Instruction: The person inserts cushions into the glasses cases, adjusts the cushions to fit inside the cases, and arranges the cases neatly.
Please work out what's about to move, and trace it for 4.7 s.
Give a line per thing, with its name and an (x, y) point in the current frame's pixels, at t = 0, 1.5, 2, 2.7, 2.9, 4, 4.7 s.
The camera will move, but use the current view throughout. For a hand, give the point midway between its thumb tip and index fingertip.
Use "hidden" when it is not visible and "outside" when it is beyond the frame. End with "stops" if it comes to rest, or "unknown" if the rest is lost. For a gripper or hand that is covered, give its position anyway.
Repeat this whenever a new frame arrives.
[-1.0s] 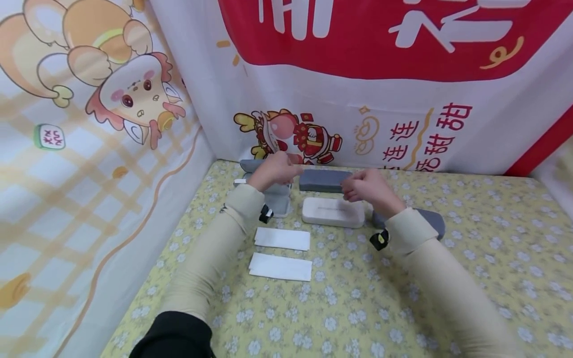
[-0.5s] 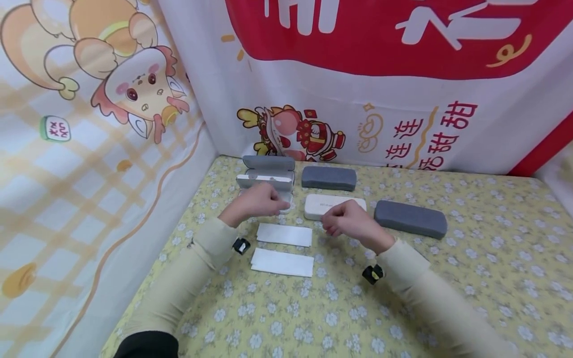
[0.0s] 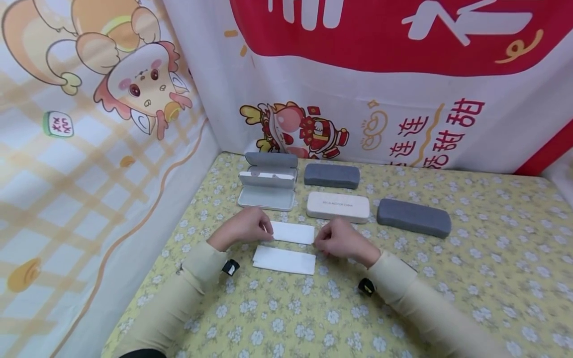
white folded cloth cushion: (284, 261) (282, 246) (277, 225) (262, 203) stops
left hand: (268, 238) (253, 240) (245, 219) (235, 197) (234, 193) (239, 193) (232, 192)
right hand: (311, 245) (306, 244) (297, 221) (285, 202) (281, 197) (284, 197) (293, 191)

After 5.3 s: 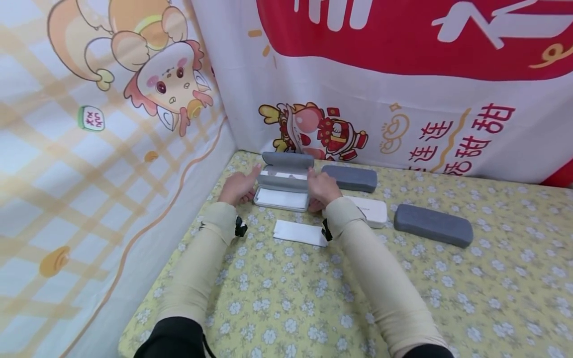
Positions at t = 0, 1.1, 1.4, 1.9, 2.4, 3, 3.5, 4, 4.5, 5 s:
white folded cloth cushion: (301, 233) (301, 233) (301, 233) (301, 233) (301, 233) (301, 233) (301, 233) (301, 233) (300, 228) (301, 213)
left hand: (254, 179) (255, 187) (255, 189) (253, 192) (248, 200) (262, 213) (272, 221) (276, 226) (273, 219) (274, 205)
right hand: (306, 178) (306, 184) (305, 185) (301, 193) (308, 194) (316, 213) (322, 229) (325, 232) (325, 228) (319, 208)

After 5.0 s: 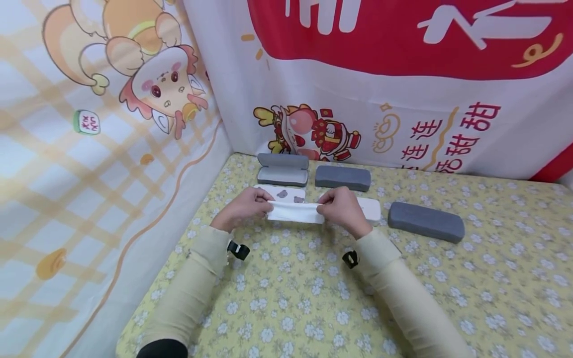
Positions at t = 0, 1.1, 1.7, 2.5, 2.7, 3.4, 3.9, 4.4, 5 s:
white folded cloth cushion: (295, 212) (284, 182) (283, 174) stops
left hand: (269, 205) (258, 178) (260, 168) (261, 167) (260, 168) (255, 168) (253, 161) (256, 164) (255, 166)
right hand: (313, 207) (302, 178) (300, 169) (298, 172) (298, 171) (302, 169) stops

